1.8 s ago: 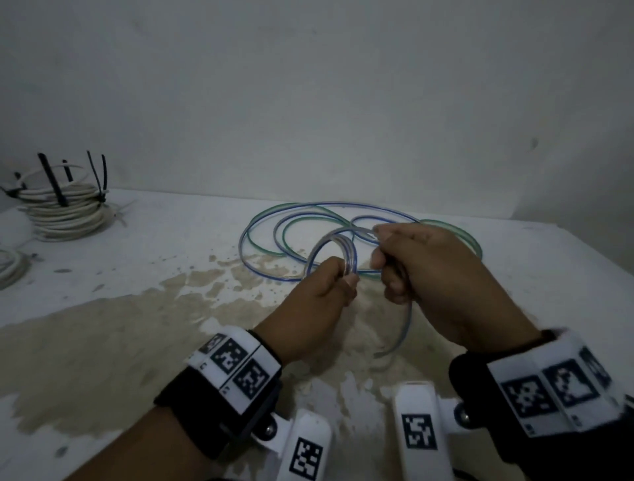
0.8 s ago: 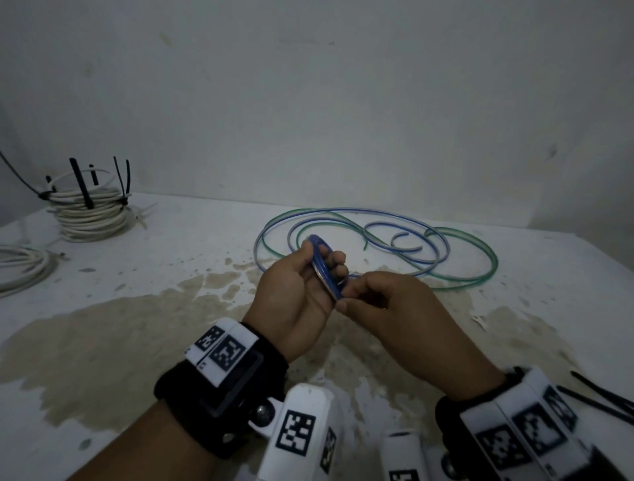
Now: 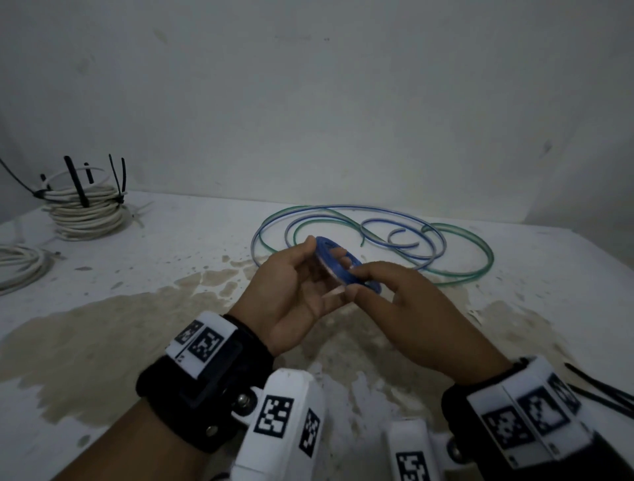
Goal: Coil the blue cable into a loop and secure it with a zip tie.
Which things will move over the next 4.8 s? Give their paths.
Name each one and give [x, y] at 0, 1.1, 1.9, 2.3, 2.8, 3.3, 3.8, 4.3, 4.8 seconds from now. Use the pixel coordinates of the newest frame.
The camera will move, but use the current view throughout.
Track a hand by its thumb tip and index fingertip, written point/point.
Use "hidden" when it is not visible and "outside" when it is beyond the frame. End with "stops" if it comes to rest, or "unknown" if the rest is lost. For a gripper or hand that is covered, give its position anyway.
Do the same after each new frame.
blue cable: [342, 268] [426, 319] [456, 332] [458, 334] [449, 327] [419, 297] [393, 273] [390, 269] [371, 277]
black zip tie: hidden hidden hidden hidden [619, 367] [565, 254] [422, 281] [371, 253] [359, 250]
left hand: [316, 238]/[347, 253] [402, 269]/[427, 279] [433, 305]/[457, 307] [441, 312]/[453, 312] [432, 309]/[454, 311] [403, 284]/[422, 287] [381, 268]/[391, 275] [376, 262]/[386, 284] [364, 259]/[373, 258]
right hand: [346, 281]/[339, 284] [439, 262]/[414, 262] outside outside outside [597, 262]/[578, 279] [438, 285]/[427, 297] [392, 285]/[387, 277] [383, 258]/[372, 265]

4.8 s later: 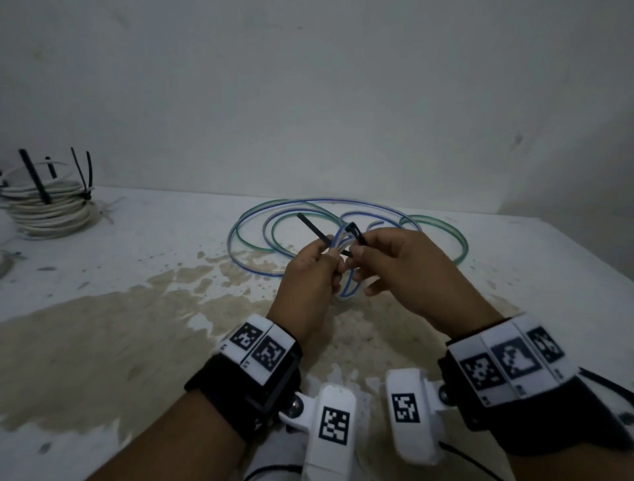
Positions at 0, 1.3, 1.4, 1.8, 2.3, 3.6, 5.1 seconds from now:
blue cable: [345, 270] [359, 299] [360, 299] [361, 298] [363, 300] [367, 286] [367, 307]
black zip tie: [332, 243] [363, 239] [363, 240] [362, 241] [366, 266] [390, 250] [394, 244]
left hand: [337, 252]/[346, 251] [344, 257]/[359, 235] [346, 257]/[362, 236] [348, 258]/[361, 245] [351, 261]/[370, 258] [359, 264]/[368, 271] [366, 265]/[370, 266]
right hand: [355, 250]/[344, 257] [377, 246]/[366, 230] [378, 246]/[367, 232] [374, 250]/[361, 236] [369, 252]/[364, 236] [367, 254]/[365, 253] [386, 234]/[382, 246]

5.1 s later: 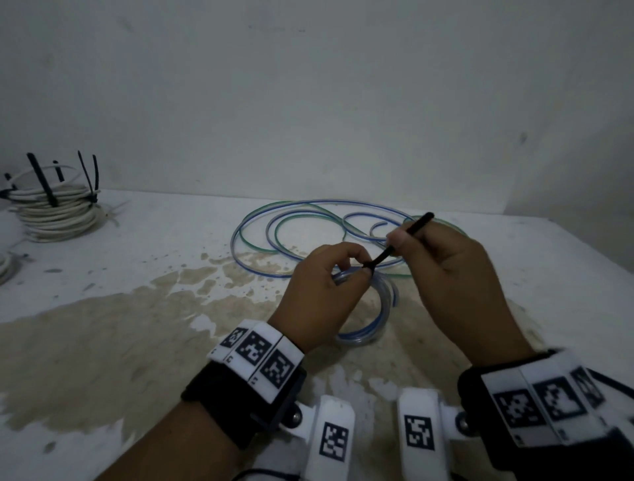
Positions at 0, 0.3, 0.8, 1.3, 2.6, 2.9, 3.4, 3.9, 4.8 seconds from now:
blue cable: [371, 307] [378, 313] [374, 316] [376, 324] [156, 299] [7, 285] outside outside outside
black zip tie: [396, 243] [396, 248] [393, 250] [383, 258] [182, 234] [54, 220] outside outside outside
left hand: [369, 265]/[373, 266] [365, 262]/[373, 268] [380, 261]/[385, 264] [360, 269]/[369, 277] [129, 296]/[139, 306] outside outside outside outside
right hand: [389, 233]/[384, 246] [384, 251]/[375, 256] [381, 252]/[372, 257] [375, 257]/[371, 266] [188, 287]/[193, 292] [64, 274]/[57, 287] outside outside outside

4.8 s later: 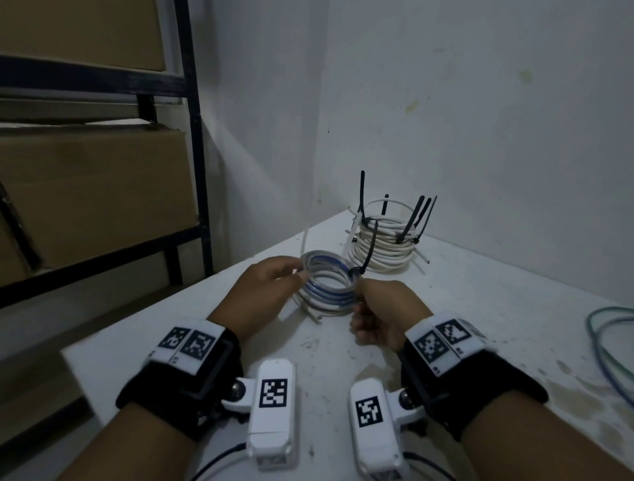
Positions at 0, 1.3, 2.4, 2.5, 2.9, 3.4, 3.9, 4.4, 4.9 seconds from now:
blue cable: [328, 278] [394, 302] stops
black zip tie: [369, 251] [400, 261] stops
left hand: [303, 271]/[309, 261] outside outside outside outside outside outside unknown
right hand: [350, 284]/[350, 301] outside outside outside unknown

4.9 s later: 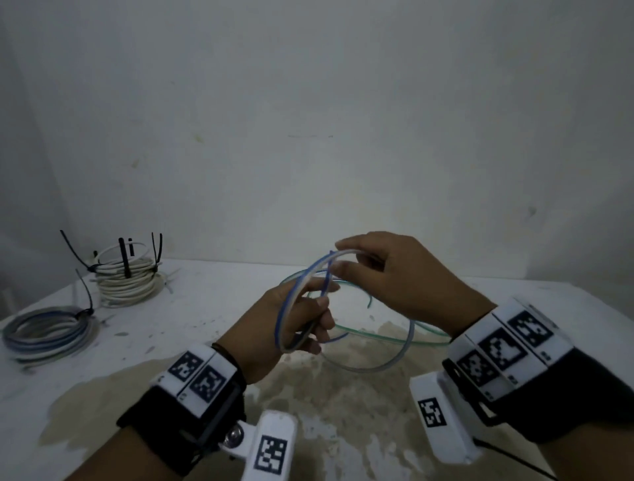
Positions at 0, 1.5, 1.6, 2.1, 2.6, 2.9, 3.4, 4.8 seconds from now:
blue cable: [317, 298] [323, 310] [322, 311] [330, 318] [330, 317] [335, 307] [329, 315] [286, 253]
left hand: [334, 293]/[343, 282] [300, 280]/[322, 284] [293, 264]/[319, 279] [310, 263]/[336, 282] [320, 294]/[330, 281] [315, 282]/[329, 298] [308, 275]/[323, 278] [226, 242]/[232, 247]
right hand: [332, 260]/[325, 251] [332, 260]/[316, 257] [333, 258]/[315, 259] [330, 264]/[314, 266] [334, 261]/[319, 269] [344, 257]/[330, 262] [328, 265]/[315, 269] [390, 254]/[386, 253]

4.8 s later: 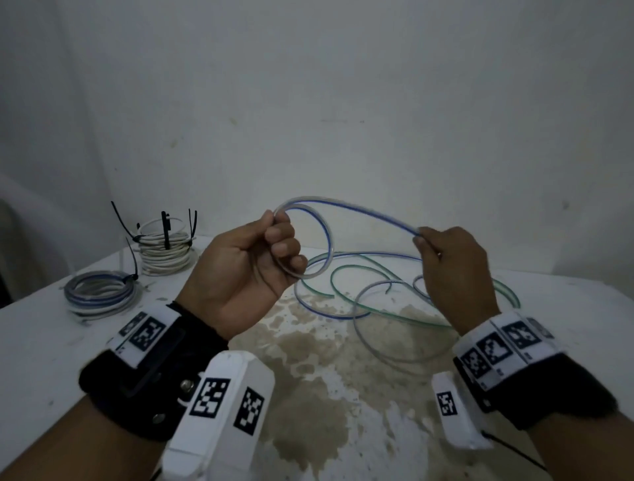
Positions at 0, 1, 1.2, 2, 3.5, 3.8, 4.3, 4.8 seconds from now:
blue cable: [322, 228] [272, 253] [254, 257] [301, 311] [323, 291] [269, 237] [252, 240] [267, 267]
left hand: [272, 212]/[279, 216] [289, 256]/[284, 277] [276, 263]/[270, 276] [297, 274]/[302, 293] [297, 250]/[306, 263] [222, 207]/[225, 215] [208, 217]/[214, 222] [232, 225]/[235, 239]
right hand: [419, 235]/[415, 234] [304, 302]/[284, 305] [324, 300]/[312, 294] [307, 275]/[296, 280] [330, 258]/[329, 277] [357, 289]/[360, 281] [371, 322]/[338, 304] [348, 293]/[340, 312]

